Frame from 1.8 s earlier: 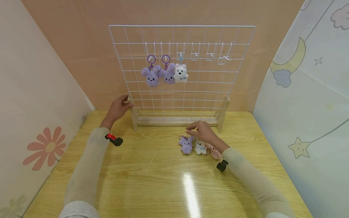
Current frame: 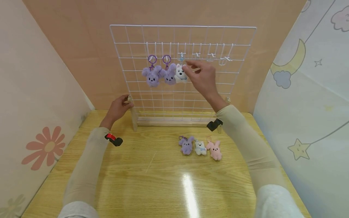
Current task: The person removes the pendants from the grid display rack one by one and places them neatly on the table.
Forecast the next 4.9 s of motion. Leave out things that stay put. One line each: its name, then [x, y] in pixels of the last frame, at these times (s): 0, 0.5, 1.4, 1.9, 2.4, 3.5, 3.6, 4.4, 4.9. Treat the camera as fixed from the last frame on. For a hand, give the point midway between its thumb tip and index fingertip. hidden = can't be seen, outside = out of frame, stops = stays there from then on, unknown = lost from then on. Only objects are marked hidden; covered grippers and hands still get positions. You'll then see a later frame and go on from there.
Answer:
white plush bear keychain: [181, 73] [180, 74] [179, 76] [178, 78] [181, 89] [180, 111] [180, 112] [176, 130] [175, 139]
right hand: [187, 63] [184, 61] [184, 60] [184, 63] [184, 76] [183, 103] [183, 104] [178, 121] [176, 131]

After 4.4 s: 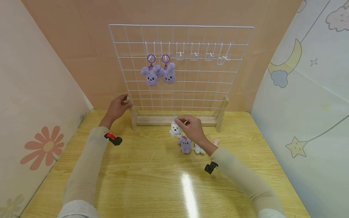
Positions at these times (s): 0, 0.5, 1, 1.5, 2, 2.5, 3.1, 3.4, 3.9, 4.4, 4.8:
white plush bear keychain: [176, 129] [174, 138] [173, 145] [172, 149] [170, 147] [170, 147] [170, 145] stops
right hand: [178, 120] [175, 130] [173, 137] [171, 142] [172, 143] [173, 140] [173, 138] [172, 139] [173, 137] [175, 124] [175, 109]

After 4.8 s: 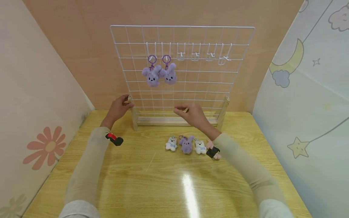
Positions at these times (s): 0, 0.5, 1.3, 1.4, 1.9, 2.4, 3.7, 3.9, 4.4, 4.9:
right hand: [176, 110] [176, 95] [176, 67] [176, 65] [173, 61] [171, 58] [171, 58] [171, 59] stops

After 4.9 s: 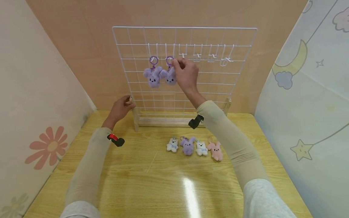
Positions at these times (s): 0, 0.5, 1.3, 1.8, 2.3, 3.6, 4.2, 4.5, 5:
purple plush bunny keychain: [171, 77] [171, 77] [170, 78] [170, 78] [170, 78] [170, 87] [167, 102] [166, 109] [166, 121]
right hand: [175, 59] [177, 60] [177, 59] [176, 59] [176, 59] [177, 68] [172, 87] [171, 95] [170, 109]

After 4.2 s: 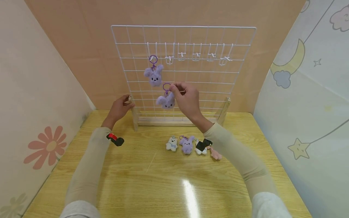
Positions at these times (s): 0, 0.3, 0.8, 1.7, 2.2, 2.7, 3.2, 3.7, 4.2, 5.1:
purple plush bunny keychain: [167, 101] [166, 109] [165, 120] [163, 135] [160, 143] [158, 149] [157, 153] [158, 149] [159, 146] [159, 143]
right hand: [172, 86] [171, 95] [169, 108] [166, 125] [163, 134] [160, 141] [160, 142] [160, 137] [161, 134] [164, 132]

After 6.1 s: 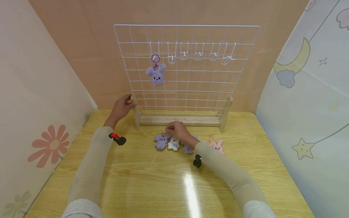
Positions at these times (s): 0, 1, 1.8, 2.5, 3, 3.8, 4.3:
right hand: [167, 131] [165, 102] [165, 67] [159, 59] stops

